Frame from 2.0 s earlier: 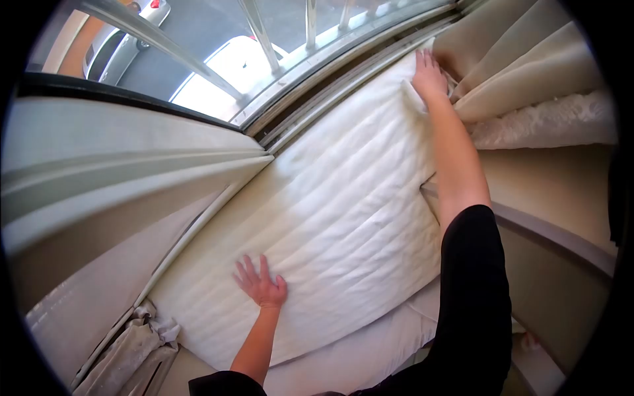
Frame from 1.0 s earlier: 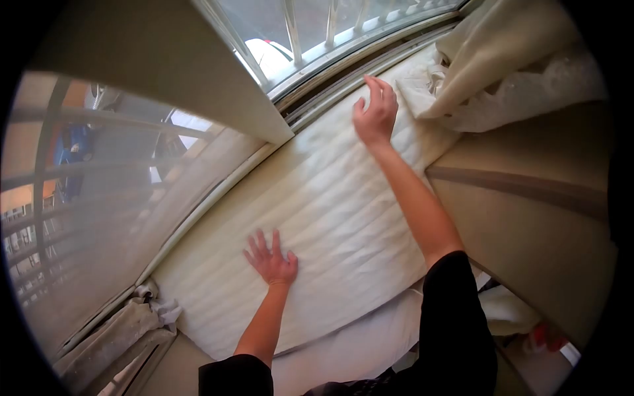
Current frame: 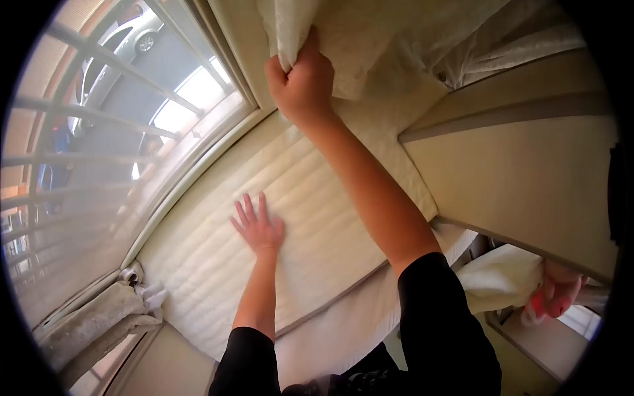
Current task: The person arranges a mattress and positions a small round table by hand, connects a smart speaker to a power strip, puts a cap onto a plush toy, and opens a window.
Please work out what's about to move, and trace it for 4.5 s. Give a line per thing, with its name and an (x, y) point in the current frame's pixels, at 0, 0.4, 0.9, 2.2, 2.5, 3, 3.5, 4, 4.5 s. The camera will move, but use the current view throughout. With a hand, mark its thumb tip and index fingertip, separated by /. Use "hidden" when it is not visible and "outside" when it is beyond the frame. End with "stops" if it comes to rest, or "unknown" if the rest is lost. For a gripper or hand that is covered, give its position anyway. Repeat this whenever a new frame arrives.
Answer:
beige curtain with lace lining: (367, 40) (459, 87) stops
white projector with lens and tan strap: hidden hidden hidden (371, 311) (371, 311) (371, 311) (378, 317) (374, 344) (362, 352)
left hand: (274, 216)/(261, 194) (273, 216)/(261, 194) (274, 212)/(263, 192) outside/(371, 385) (359, 386)/(363, 373) (352, 340)/(349, 334) (361, 337)/(356, 331) (368, 346)/(360, 329) (353, 356)/(345, 338)
right hand: (275, 52)/(291, 22) (322, 161)/(337, 136) (393, 289)/(399, 277) (399, 284)/(402, 277) (426, 300)/(433, 291) (374, 321)/(377, 321) (377, 324)/(377, 323) (378, 357)/(382, 355) (363, 367)/(366, 361)

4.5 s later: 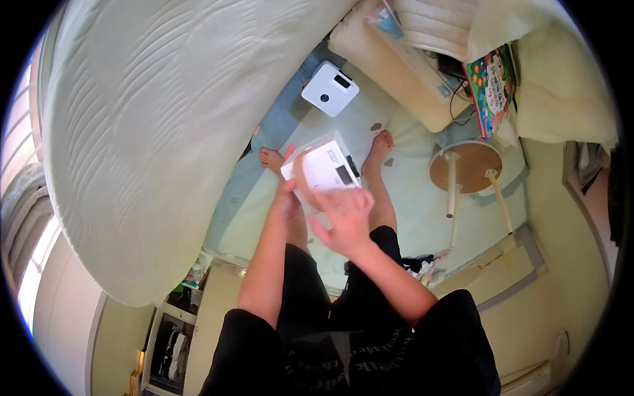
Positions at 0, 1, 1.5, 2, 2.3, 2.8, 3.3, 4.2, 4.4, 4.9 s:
white projector with lens and tan strap: (322, 173) (279, 203) (276, 272) (219, 395) outside (160, 389) (132, 344) (120, 332) (115, 330) (106, 320)
white cube speaker with black dial and tan strap: (330, 89) (336, 97) (409, 187) (415, 310) (355, 382) outside (49, 314) (76, 213) (79, 208) (82, 206)
left hand: (294, 180)/(294, 147) (249, 226)/(252, 181) (224, 308)/(231, 248) outside/(184, 380) outside outside/(148, 383) (142, 368)/(132, 341) (129, 362)/(130, 328) (125, 361)/(126, 328) (118, 354)/(119, 323)
right hand: (320, 212)/(319, 193) (331, 121)/(340, 76) (417, 240)/(429, 203) (425, 365)/outside outside unknown

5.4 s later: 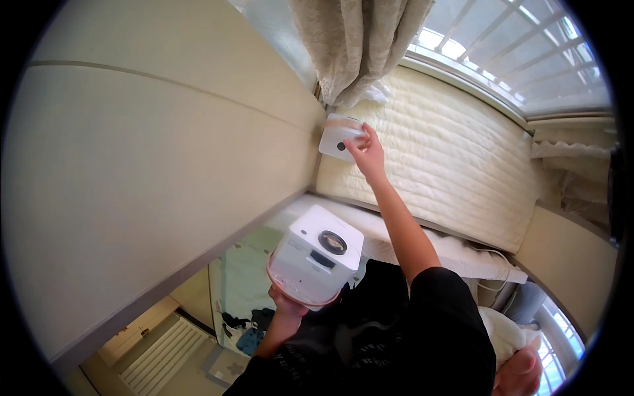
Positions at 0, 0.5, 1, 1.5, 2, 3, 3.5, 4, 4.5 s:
white projector with lens and tan strap: (316, 256) (321, 244) (339, 197) (336, 193) (336, 178) (339, 175) (343, 173) (346, 173) (350, 175)
white cube speaker with black dial and tan strap: (342, 138) (342, 138) (345, 136) (345, 136) (345, 136) (342, 134) (347, 134) (350, 135) (356, 139)
left hand: (271, 283)/(286, 254) (279, 271)/(295, 238) (306, 219)/(318, 197) (336, 202)/(309, 178) (335, 188)/(308, 165) (350, 185)/(346, 141) (355, 181)/(354, 144) (356, 178)/(355, 143) (398, 203)/(417, 169)
right hand: (349, 140)/(365, 127) (364, 143)/(368, 124) (366, 209)/(371, 161) (353, 198)/(367, 171) (346, 180)/(367, 159) (356, 154)/(362, 144) (390, 174)/(401, 149) (418, 194)/(438, 168) (456, 220)/(485, 207)

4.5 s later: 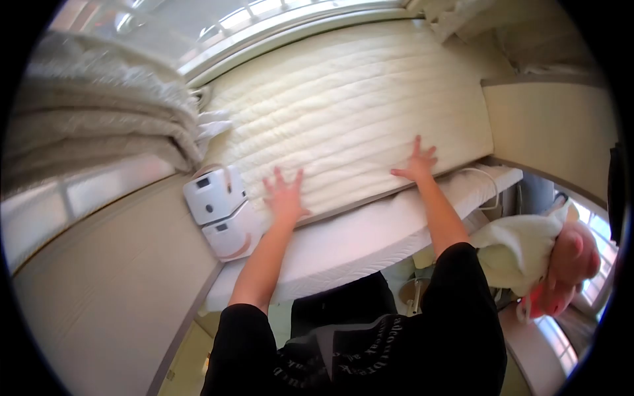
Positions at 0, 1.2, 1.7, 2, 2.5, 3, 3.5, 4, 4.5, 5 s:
small round three-legged table: (413, 294) (413, 294) (413, 294) (413, 294) (420, 290) (417, 298) (423, 300) (424, 288) (432, 295) (454, 306)
left hand: (309, 213)/(303, 167) (306, 216)/(304, 169) (306, 179)/(304, 168) (440, 262)/(437, 246) (419, 309)/(417, 305) (419, 321)/(417, 317) (424, 326)/(422, 315) (427, 327)/(432, 316) (426, 368)/(435, 364) outside
right hand: (396, 173)/(420, 136) (426, 212)/(427, 218) (447, 241)/(453, 239) (427, 286)/(433, 282) (413, 300)/(411, 302) (411, 327)/(410, 327) (430, 356)/(433, 352) (437, 362)/(442, 355) (441, 388)/(431, 386) outside/(445, 392)

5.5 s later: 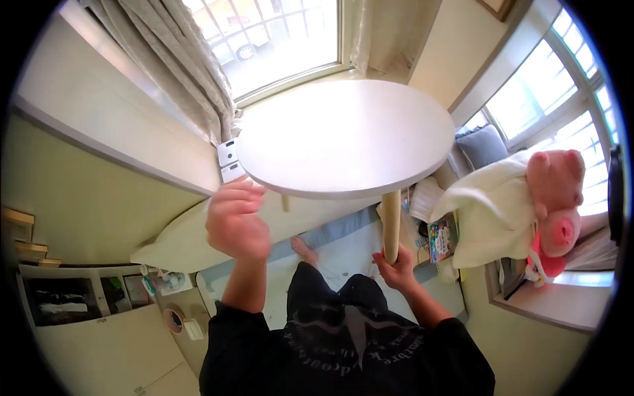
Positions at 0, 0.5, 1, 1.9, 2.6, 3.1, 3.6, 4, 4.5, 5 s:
small round three-legged table: (344, 137) (278, 113) (226, 101) (223, 110) (228, 118) (233, 124) (232, 122) (233, 120) (235, 118) (239, 110)
left hand: (242, 235)/(250, 191) (201, 155)/(216, 134) (222, 157)/(223, 138) (201, 147)/(200, 142) (212, 156)/(212, 154) (215, 158)/(216, 157) (223, 150)/(208, 149) (245, 137)/(227, 133) (244, 138)/(230, 129) (309, 151)/(312, 136)
right hand: (373, 256)/(381, 257) (315, 210)/(321, 205) (313, 105)/(298, 102) (269, 90)/(274, 91) (264, 102)/(269, 102) (266, 111)/(270, 111) (266, 111)/(274, 97) (263, 111)/(268, 97) (273, 114)/(276, 102) (354, 172)/(360, 164)

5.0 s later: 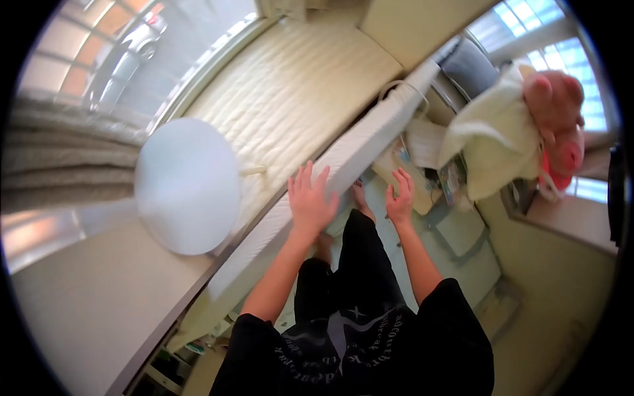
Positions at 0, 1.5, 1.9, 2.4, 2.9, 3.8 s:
colorful children's ABC book: (451, 183) (437, 177) (442, 175) (420, 194) (385, 168) (435, 182)
left hand: (333, 191)/(327, 167) (410, 222)/(407, 215) (404, 220)/(400, 213) (397, 210)/(384, 206) (386, 221)/(349, 197) (421, 227)/(413, 204)
right hand: (392, 185)/(395, 172) (442, 198)/(436, 201) (451, 193)/(448, 192) (451, 217)/(445, 211) (437, 199)/(434, 166) (493, 186)/(486, 164)

